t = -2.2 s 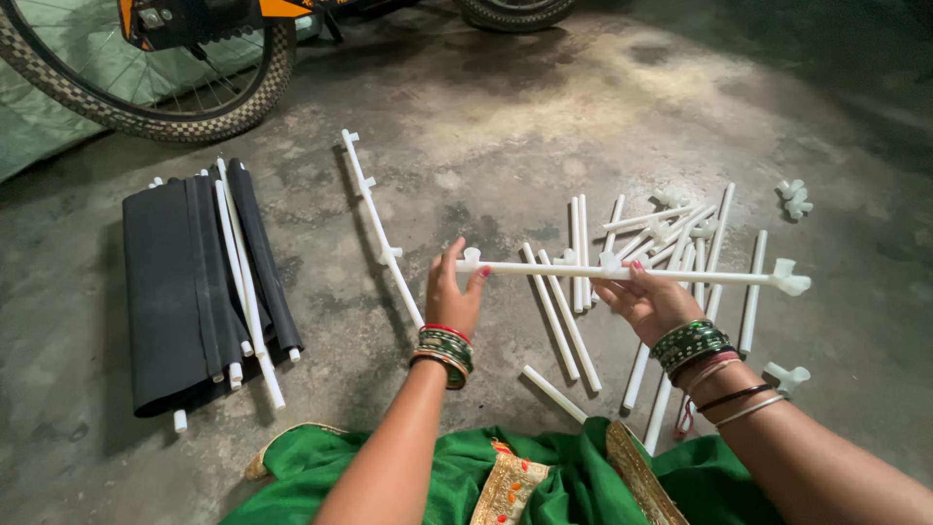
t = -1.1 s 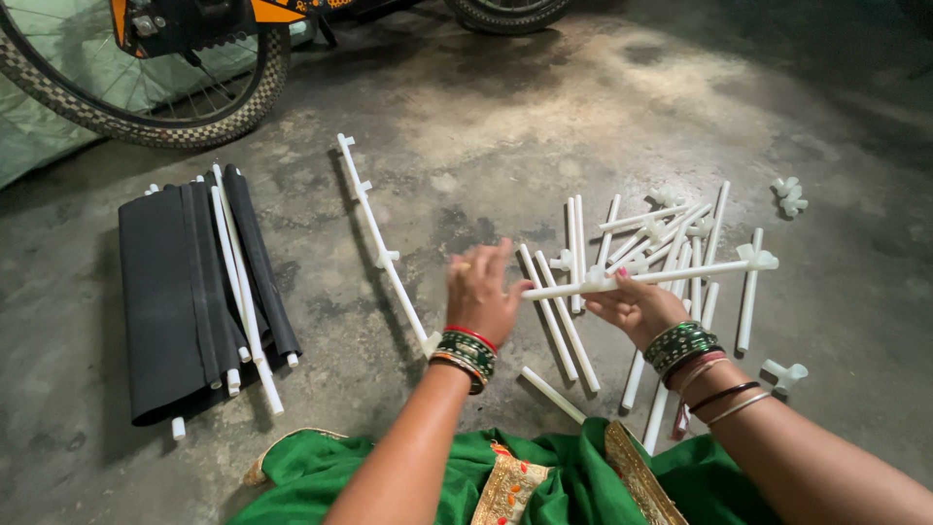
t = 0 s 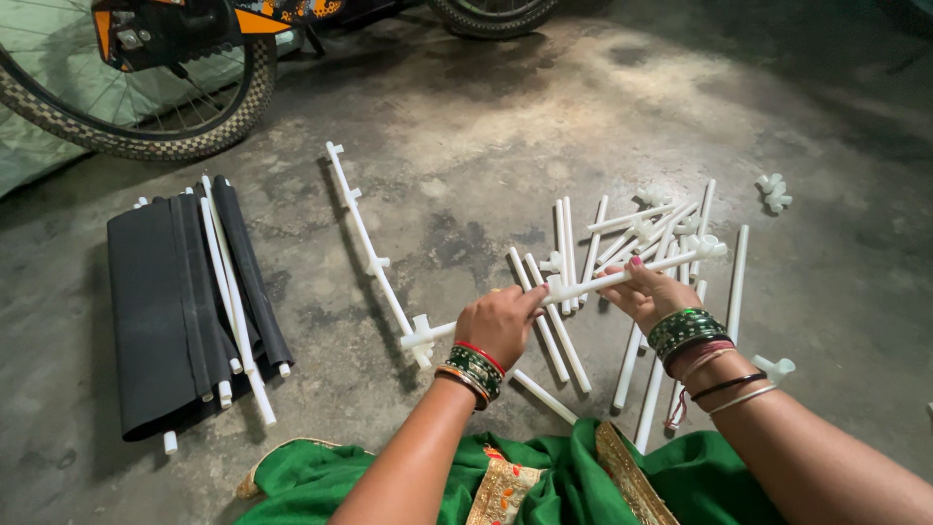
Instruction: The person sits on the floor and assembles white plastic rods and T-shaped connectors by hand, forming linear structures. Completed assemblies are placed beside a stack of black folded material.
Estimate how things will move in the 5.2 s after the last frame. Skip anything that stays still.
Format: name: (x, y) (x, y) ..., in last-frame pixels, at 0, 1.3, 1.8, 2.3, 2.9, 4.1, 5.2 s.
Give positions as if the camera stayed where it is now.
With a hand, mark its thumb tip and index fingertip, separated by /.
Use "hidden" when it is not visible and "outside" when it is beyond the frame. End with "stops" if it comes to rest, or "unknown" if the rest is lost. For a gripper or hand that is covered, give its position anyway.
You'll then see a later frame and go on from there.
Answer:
white rod assembly with connectors: (557, 293) (507, 309) (479, 298) (473, 300) (463, 302) (475, 306) (487, 320)
white plastic rod: (545, 397) (545, 397) (548, 396) (640, 287) (676, 261) (692, 268) (707, 263)
left hand: (539, 310)/(545, 293) (526, 309)/(537, 293) (502, 294)/(493, 290) (491, 296)/(501, 276) (496, 300)/(502, 287) (508, 310)/(520, 301) (531, 319)/(533, 312)
right hand: (635, 259)/(623, 267) (600, 280)/(590, 283) (537, 399)/(551, 375) (668, 268)/(664, 272) (712, 257)/(698, 257) (677, 261)/(673, 266) (680, 264)/(685, 260)

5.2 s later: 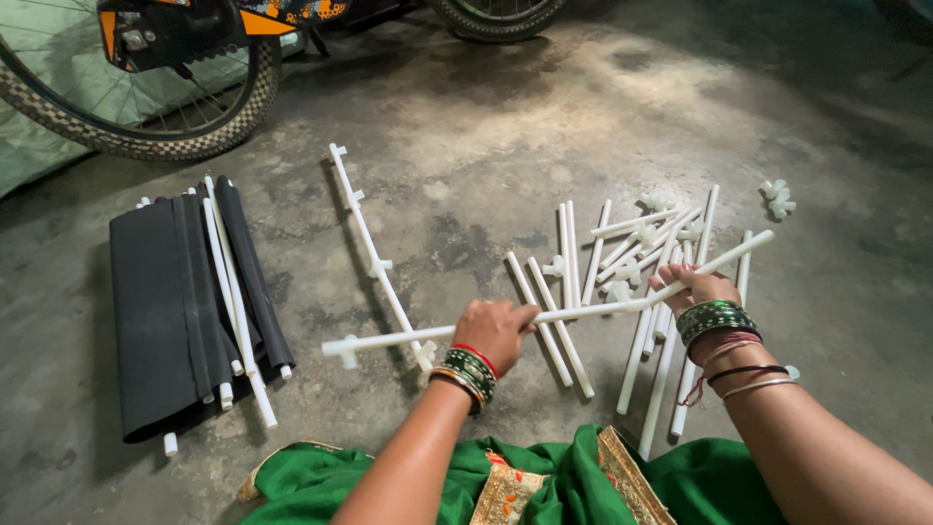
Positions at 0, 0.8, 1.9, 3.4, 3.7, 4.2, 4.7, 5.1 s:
white rod assembly with connectors: (488, 324) (504, 327) (499, 315) (456, 357) (447, 373) (454, 389) (441, 367) (441, 367)
white plastic rod: (709, 268) (730, 275) (714, 268) (661, 265) (666, 275) (676, 280) (690, 300) (670, 282)
left hand: (533, 323)/(534, 316) (541, 326)/(542, 316) (530, 312)/(534, 301) (545, 316)/(538, 320) (557, 323)/(552, 324) (557, 345)/(562, 358) (578, 337)/(560, 341) (567, 327)/(553, 329)
right hand: (682, 269)/(687, 266) (706, 262)/(698, 267) (690, 260)/(685, 262) (646, 256)/(630, 264) (699, 237)/(683, 258) (711, 233)/(693, 280) (727, 263)/(704, 295) (678, 261)/(656, 278)

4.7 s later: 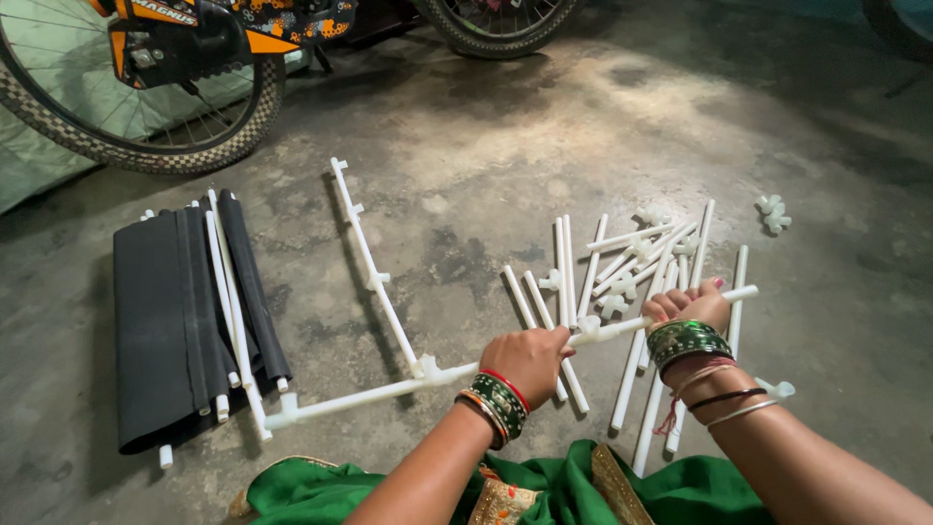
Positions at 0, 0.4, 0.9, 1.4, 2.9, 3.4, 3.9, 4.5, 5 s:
white rod assembly with connectors: (437, 379) (436, 380) (492, 322) (497, 308) (431, 271) (346, 285) (362, 270) (321, 272) (334, 249)
white plastic rod: (685, 311) (664, 293) (716, 298) (736, 303) (624, 324) (503, 312) (484, 339) (384, 402) (379, 359)
left hand: (573, 349)/(556, 352) (563, 339)/(548, 340) (525, 314)/(530, 294) (432, 289)/(388, 271) (487, 280)/(477, 280) (414, 287)/(390, 282) (436, 293)/(419, 297) (371, 339)/(376, 343) (389, 348)/(357, 344)
right hand: (721, 273)/(699, 305) (673, 272)/(651, 289) (654, 292)/(642, 292) (672, 295)/(660, 295) (548, 306)/(533, 290) (543, 318)/(523, 304) (510, 354)/(491, 339) (497, 406)/(484, 370) (510, 396)/(499, 364)

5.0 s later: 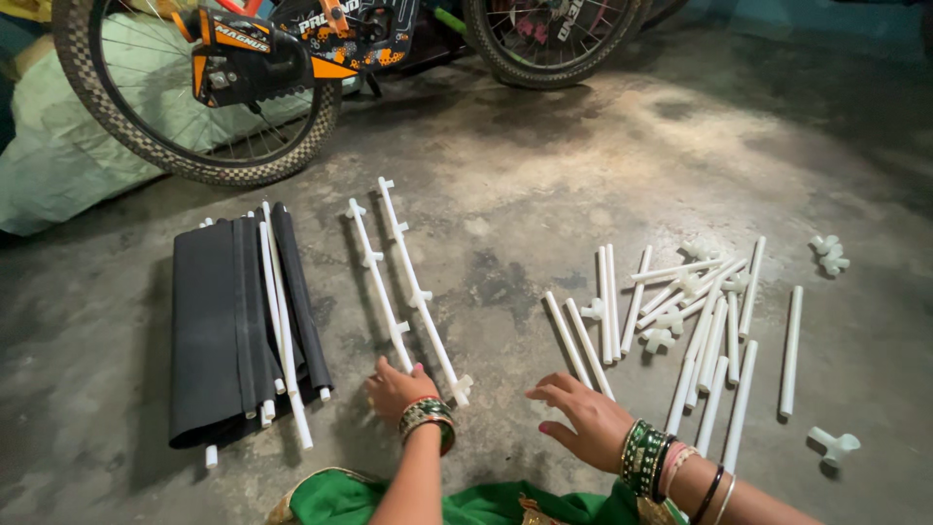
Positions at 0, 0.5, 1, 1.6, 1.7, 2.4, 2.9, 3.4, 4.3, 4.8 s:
white plastic rod: (414, 382) (396, 350) (398, 372) stops
white plastic connector: (592, 311) (592, 311) (592, 311) (592, 311) (592, 311) (592, 311) (592, 311) (595, 320) (641, 373) (648, 440)
white plastic rod: hidden hidden hidden hidden hidden hidden hidden (718, 345) (711, 302) (700, 334)
white plastic rod: (574, 356) (574, 356) (574, 356) (574, 364) (571, 364) (569, 349) (575, 346) (509, 427) stops
white plastic rod: (596, 366) (596, 366) (596, 366) (596, 366) (593, 378) (592, 364) (605, 366) (542, 441) stops
left hand: (416, 371)/(385, 365) (407, 353)/(380, 340) (412, 353)/(388, 338) (498, 340)/(479, 312) (514, 345)/(496, 317) (578, 422)/(587, 389) (584, 367)/(591, 327) (578, 339)/(589, 330) (629, 359)/(613, 353) (607, 383)/(601, 377)
right hand: (540, 429)/(529, 396) (548, 418)/(538, 390) (564, 410)/(558, 384) (573, 404)/(569, 379) (575, 403)/(570, 380) (594, 408)/(614, 384) (619, 365)/(635, 345) (699, 355)/(716, 344) (691, 334)/(691, 337) (645, 371)/(638, 368)

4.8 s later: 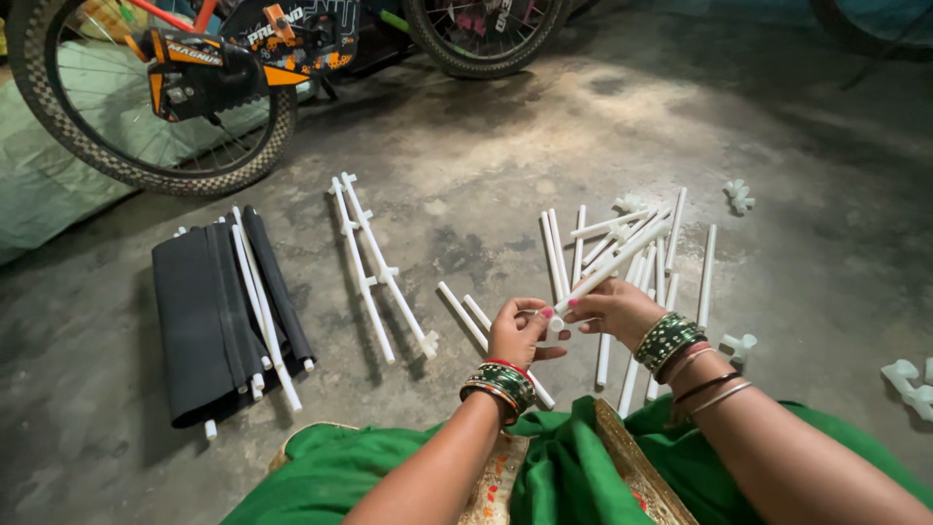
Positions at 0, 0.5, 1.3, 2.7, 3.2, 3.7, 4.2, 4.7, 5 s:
white plastic connector: (553, 319) (539, 311) (526, 296) (517, 298) (526, 299) (525, 304) hidden hidden hidden
white plastic rod: (615, 264) (607, 263) (600, 271) (585, 279) (588, 290) (596, 293) (554, 288) (548, 291) (550, 294)
left hand: (546, 312)/(543, 309) (535, 313)/(538, 304) (524, 300)/(530, 299) (513, 304)/(527, 306) (522, 303)/(533, 305) (531, 318)/(520, 285) (513, 330)/(518, 312) stops
right hand: (576, 300)/(572, 300) (567, 302)/(564, 300) (569, 275)/(556, 289) (578, 276)/(574, 280) (581, 288)/(579, 292) (585, 290)/(580, 296) (587, 287)/(582, 289) (601, 311)/(603, 307) (595, 312)/(594, 282)

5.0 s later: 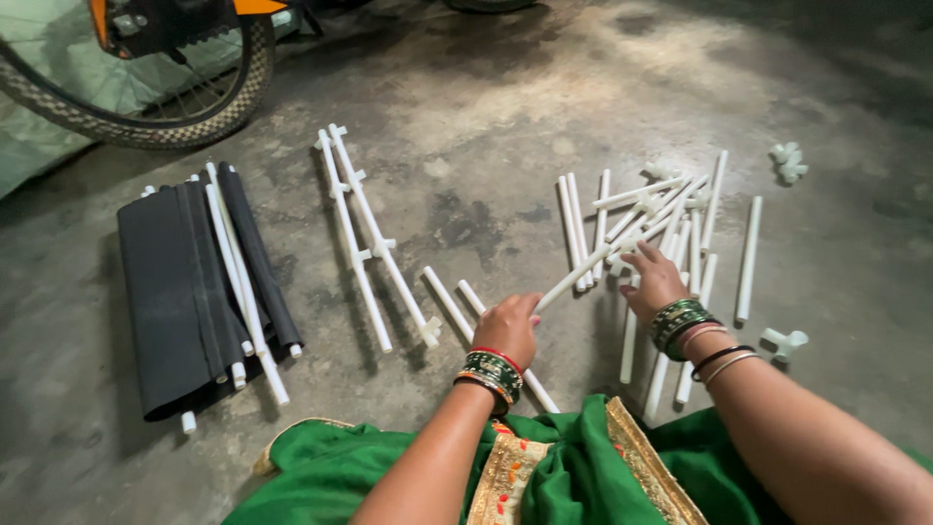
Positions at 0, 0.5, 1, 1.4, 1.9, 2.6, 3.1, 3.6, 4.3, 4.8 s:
white plastic rod: (577, 273) (575, 276) (554, 283) (560, 286) (566, 290) (563, 288) (571, 290) (570, 291) (567, 296) (561, 298)
white plastic connector: (621, 262) (623, 271) (624, 257) (628, 251) (629, 249) (625, 250) (623, 241) (619, 242) stops
left hand: (534, 316)/(538, 298) (534, 319)/(538, 300) (536, 313)/(538, 289) (542, 314)/(542, 292) (545, 318)/(547, 297) (545, 314)/(547, 292) (555, 313)/(558, 291) (554, 316)/(556, 299) (549, 307)/(561, 300) (518, 283)/(534, 284)
right hand: (624, 289)/(625, 255) (622, 294)/(614, 281) (634, 246)/(630, 244) (640, 246)/(638, 244) (638, 252)/(625, 236) (640, 243)/(633, 241) (628, 250)/(626, 234) (621, 252)/(612, 235) stops

